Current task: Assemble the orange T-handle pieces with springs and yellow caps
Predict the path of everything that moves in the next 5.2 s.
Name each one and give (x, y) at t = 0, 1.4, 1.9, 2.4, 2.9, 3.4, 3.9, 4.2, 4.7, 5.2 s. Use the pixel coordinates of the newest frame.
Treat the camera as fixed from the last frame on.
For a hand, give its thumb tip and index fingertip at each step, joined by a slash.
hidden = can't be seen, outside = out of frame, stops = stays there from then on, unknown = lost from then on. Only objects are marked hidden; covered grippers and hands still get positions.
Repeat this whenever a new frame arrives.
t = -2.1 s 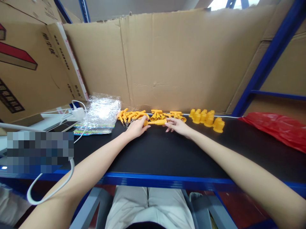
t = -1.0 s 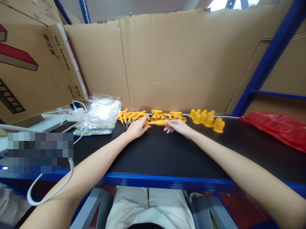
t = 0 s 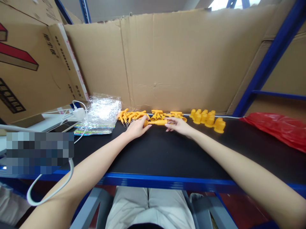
orange corkscrew with yellow cap: (157, 122) (165, 112) (165, 112) (160, 109) (150, 112) (152, 116) (152, 116) (152, 115) (152, 118) (152, 118)
orange T-handle with metal spiral: hidden hidden hidden hidden hidden (132, 116) (137, 112) (133, 109) (135, 111) (135, 113)
left hand: (151, 125)/(149, 120) (137, 124)/(140, 120) (138, 124)/(137, 123) (139, 123)/(138, 121) (140, 123)/(138, 121) (138, 123)/(137, 122) (136, 117)/(137, 117) (133, 113)/(134, 113) (137, 113)/(134, 112) (139, 117)/(135, 112)
right hand: (165, 125)/(163, 119) (172, 118)/(172, 111) (172, 117)/(172, 111) (165, 114)/(164, 109) (150, 116)/(149, 111) (152, 121)/(150, 115) (151, 121)/(151, 115) (151, 119)/(152, 114) (187, 109)/(186, 105) (183, 119)/(185, 112)

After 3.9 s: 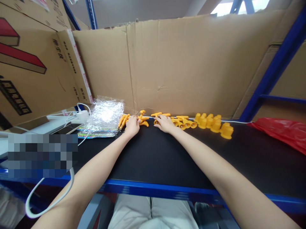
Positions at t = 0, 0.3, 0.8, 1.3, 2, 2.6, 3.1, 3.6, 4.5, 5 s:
orange T-handle with metal spiral: (141, 115) (136, 112) (138, 114) (138, 116) (140, 118) (150, 116) (148, 116) (145, 116) (141, 120) (143, 121)
yellow bell-shaped cap: (202, 123) (202, 123) (202, 123) (202, 123) (202, 123) (202, 123) (202, 123) (202, 123) (202, 124) (179, 130)
left hand: (139, 120)/(140, 120) (136, 116)/(137, 117) (140, 117)/(137, 115) (142, 121)/(139, 115) (143, 119)/(141, 120) (154, 118)/(154, 117) unknown
right hand: (155, 125)/(154, 118) (155, 123)/(155, 117) (192, 114)/(191, 109) (187, 123)/(189, 116) (181, 124)/(180, 123) (180, 123)/(181, 121) (178, 125)/(178, 121) (188, 119)/(188, 113) (198, 123)/(199, 120) (179, 126)/(176, 124)

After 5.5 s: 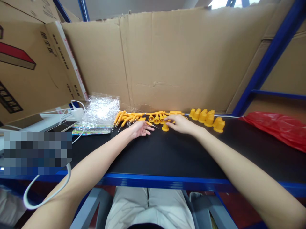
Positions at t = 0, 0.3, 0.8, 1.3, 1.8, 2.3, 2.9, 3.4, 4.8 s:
orange T-handle with metal spiral: (143, 122) (149, 125) (149, 127) (149, 127) (150, 128) (150, 125) stops
left hand: (147, 121)/(151, 126) (148, 123)/(149, 124) (147, 127)/(148, 124) (146, 128)/(148, 125) (150, 130)/(150, 127) (150, 128)/(150, 125) (150, 129)/(149, 122) (151, 128)/(149, 121) (152, 126)/(149, 121)
right hand: (168, 123)/(163, 122) (167, 124)/(163, 120) (167, 129)/(169, 128) (174, 130)/(169, 125) (166, 130)/(164, 128) (165, 127)/(163, 123) (166, 128)/(164, 121) (166, 119)/(166, 123) (164, 124)/(165, 122)

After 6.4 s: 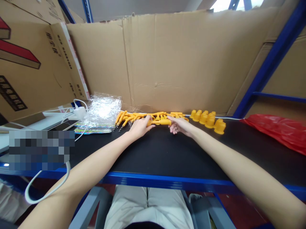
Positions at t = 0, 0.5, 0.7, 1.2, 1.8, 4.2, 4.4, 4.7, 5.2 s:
orange T-handle with metal spiral: (153, 122) (153, 122) (154, 120) (182, 102) (180, 112) stops
yellow bell-shaped cap: (165, 122) (166, 121) (167, 120) (192, 106) (185, 115) stops
orange T-handle with metal spiral: hidden hidden hidden hidden (137, 118) (141, 118) (142, 120) (140, 125) (142, 121)
yellow bell-shaped cap: (220, 128) (220, 128) (220, 128) (220, 128) (220, 128) hidden hidden (196, 127) (190, 126)
left hand: (154, 126)/(151, 120) (154, 126)/(151, 120) (155, 125)/(152, 118) (154, 127)/(156, 118) (154, 128)/(156, 121) (140, 118)/(140, 116) (142, 118)/(140, 118) (143, 115)/(141, 116) (147, 120)/(142, 124)
right hand: (167, 117)/(169, 126) (168, 116)/(169, 125) (169, 114)/(169, 123) (190, 104)/(194, 106) (181, 116)/(186, 111) unknown

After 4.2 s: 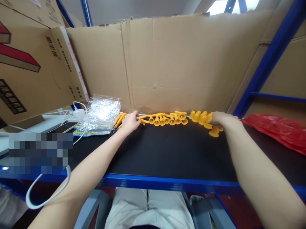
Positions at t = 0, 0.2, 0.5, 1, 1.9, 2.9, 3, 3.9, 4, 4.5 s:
orange T-handle with metal spiral: (140, 119) (141, 121) (140, 127) (142, 123) (144, 128) (147, 130) (148, 130) (149, 125) stops
yellow bell-shaped cap: hidden hidden (195, 128) (189, 127) (177, 125) (173, 128) (172, 128) (162, 126) stops
left hand: (140, 120)/(139, 117) (141, 120)/(139, 119) (143, 117)/(140, 118) (146, 121)/(141, 125) (147, 129)/(141, 129) (145, 131)/(146, 128) (144, 131)/(146, 128) (148, 128)/(148, 125) (148, 127)/(148, 124) (147, 127)/(147, 123)

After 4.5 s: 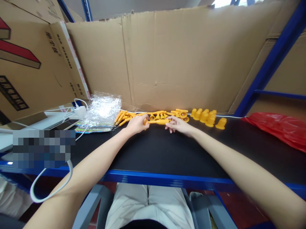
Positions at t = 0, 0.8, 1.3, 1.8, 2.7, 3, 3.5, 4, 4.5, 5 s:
orange T-handle with metal spiral: (150, 122) (150, 122) (151, 122) (151, 122) (151, 122) (151, 122) (151, 122) (151, 122) (162, 105) (174, 105)
yellow bell-shaped cap: (163, 122) (162, 121) (162, 121) (162, 121) (162, 122) (162, 121) (162, 121) (163, 122) (175, 108) (182, 110)
left hand: (148, 124)/(148, 120) (148, 124)/(148, 120) (150, 125)/(149, 120) (150, 125)/(148, 120) (151, 125)/(149, 120) (151, 125)/(149, 120) (150, 124)/(149, 120) (150, 124)/(149, 120) (151, 122)/(150, 112) (150, 124)/(151, 117)
right hand: (165, 123)/(165, 121) (165, 122)/(166, 122) (166, 118)/(167, 125) (165, 123)/(164, 117) (166, 120)/(165, 123) (166, 120)/(167, 125) (166, 120)/(164, 121) (166, 123)/(164, 118) (175, 112)/(177, 106) (182, 113)/(180, 107)

